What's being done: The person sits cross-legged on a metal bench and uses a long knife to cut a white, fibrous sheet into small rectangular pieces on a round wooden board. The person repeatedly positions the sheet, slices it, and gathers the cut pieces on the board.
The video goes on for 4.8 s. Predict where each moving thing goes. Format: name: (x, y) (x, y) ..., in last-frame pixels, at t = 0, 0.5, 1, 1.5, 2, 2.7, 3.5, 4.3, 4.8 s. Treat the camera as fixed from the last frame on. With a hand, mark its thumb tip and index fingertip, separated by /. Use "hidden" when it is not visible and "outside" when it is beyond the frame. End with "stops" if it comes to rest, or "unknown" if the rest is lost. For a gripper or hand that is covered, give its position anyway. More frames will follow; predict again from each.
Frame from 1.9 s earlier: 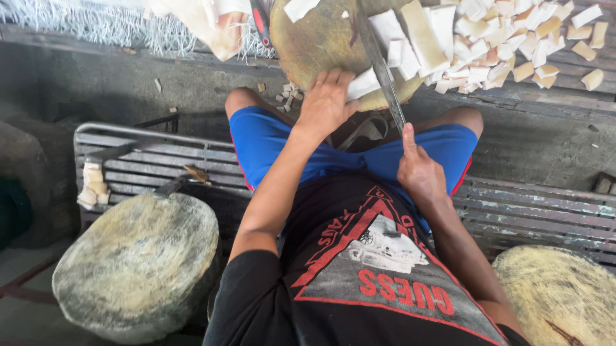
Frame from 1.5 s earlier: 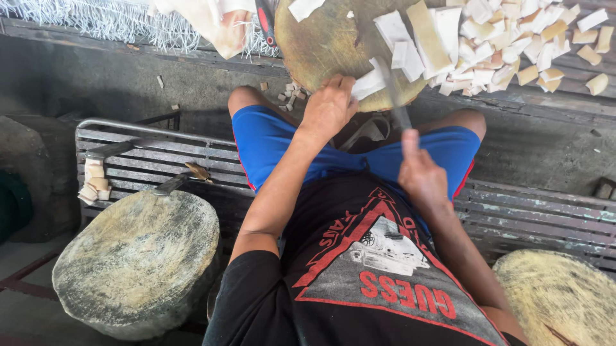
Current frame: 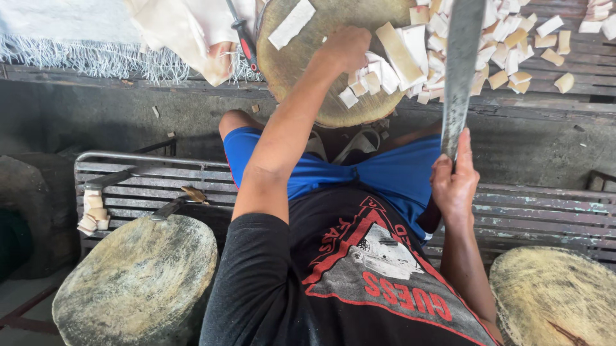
long steel knife: (460, 72) (364, 102) (402, 62) (403, 73) (428, 71) (366, 79) (349, 97) (390, 62) (441, 65)
white fibrous strip: (373, 60) (309, 24) (352, 94) (348, 95) (346, 95) (339, 98) (357, 83) hidden hidden
white fibrous strip: (292, 24) (292, 24) (292, 24) (292, 24) (292, 24) (292, 24) (292, 21) (359, 87) (353, 92)
left hand: (364, 62)/(362, 46) (305, 12)/(307, 8) (339, 115)/(333, 88) (332, 112)/(329, 95) (337, 111)/(331, 96) (341, 108)/(330, 94) (288, 40)/(274, 14) (350, 98)/(356, 80) (352, 65)/(336, 29)
right hand: (446, 160)/(467, 130) (403, 162)/(401, 137) (421, 141)/(431, 112) (416, 159)/(427, 134) (410, 157)/(424, 134) (396, 163)/(400, 137) (396, 165)/(393, 140) (412, 135)/(418, 106) (438, 146)/(458, 118)

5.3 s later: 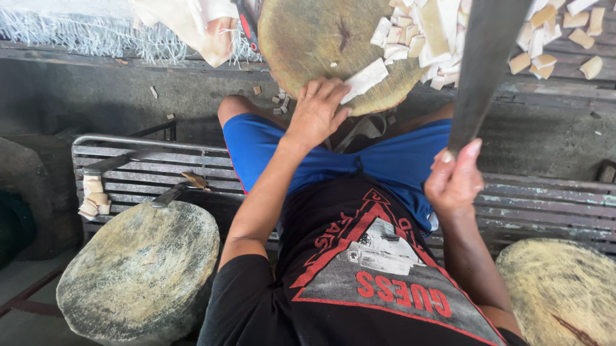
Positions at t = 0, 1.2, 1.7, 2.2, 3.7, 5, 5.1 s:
long steel knife: (486, 62) (376, 69) (494, 12) (519, 18) (403, 53) (388, 52) (364, 70)
tan-backed strip: (434, 29) (434, 29) (434, 29) (445, 28) (358, 72) stops
left hand: (347, 112)/(348, 85) (354, 105)/(346, 90) (366, 74)/(370, 54) (439, 6)/(455, 1) (347, 85)/(355, 57) (350, 90)/(339, 68) (346, 86)/(335, 63)
right hand: (441, 151)/(461, 133) (407, 155)/(413, 126) (465, 109)/(492, 74) (473, 111)/(505, 78) (423, 144)/(432, 114) (402, 153)/(411, 125) (399, 154)/(403, 123)

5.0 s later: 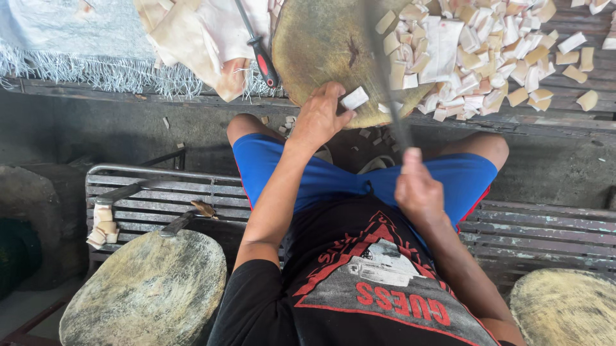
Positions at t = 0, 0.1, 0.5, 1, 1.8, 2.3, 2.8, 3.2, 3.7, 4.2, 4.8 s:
long steel knife: (385, 77) (363, 93) (514, 72) (513, 70) (396, 75) (443, 70) (383, 79) (438, 68) (381, 77) (521, 71) (476, 80)
white fibrous strip: (440, 48) (440, 48) (441, 60) (438, 64) (358, 91) (357, 103) (353, 102) (355, 99) (351, 105) hidden hidden
narrow white strip: hidden hidden hidden hidden (428, 57) (428, 57) (428, 57) (428, 57) (428, 57) (438, 67) (427, 15)
left hand: (350, 113)/(340, 93) (347, 108)/(336, 88) (429, 42)/(451, 29) (448, 36)/(461, 30) (347, 92)/(343, 77) (338, 121)/(338, 100) (342, 120)/(338, 102) (349, 115)/(343, 98) (347, 117)/(334, 94) (423, 50)/(439, 50) (407, 19)/(407, 11)
right hand: (402, 171)/(410, 144) (400, 172)/(402, 142) (478, 156)/(508, 125) (476, 156)/(505, 129) (422, 157)/(426, 130) (421, 163)/(434, 137) (407, 165)/(417, 138) (415, 166)/(428, 141) (402, 168)/(411, 143) (480, 156)/(512, 128) (459, 174)/(480, 146)

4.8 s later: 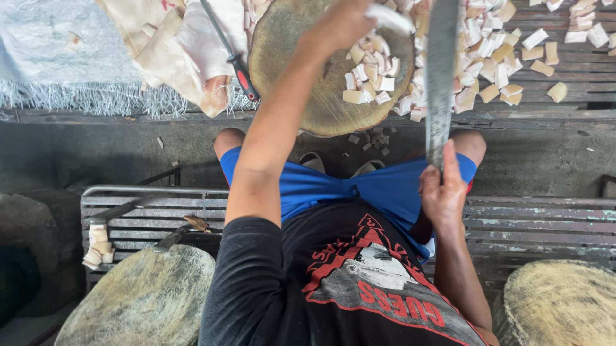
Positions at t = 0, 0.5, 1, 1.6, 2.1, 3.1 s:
long steel knife: (441, 77) (368, 60) (388, 73) (347, 92) (354, 87) (346, 95)
narrow white strip: (390, 17) (338, 92) (334, 104) (328, 106) (327, 106) (326, 112)
left hand: (372, 23)/(372, 15) (325, 95)/(327, 82) (316, 124)/(314, 98) (324, 122)/(320, 103) (324, 120)/(318, 104) (325, 129)/(318, 111)
right hand: (433, 171)/(451, 142) (400, 138)/(401, 109) (400, 164)/(404, 136) (391, 166)/(390, 137) (391, 169)/(389, 140) (384, 175)/(383, 147)

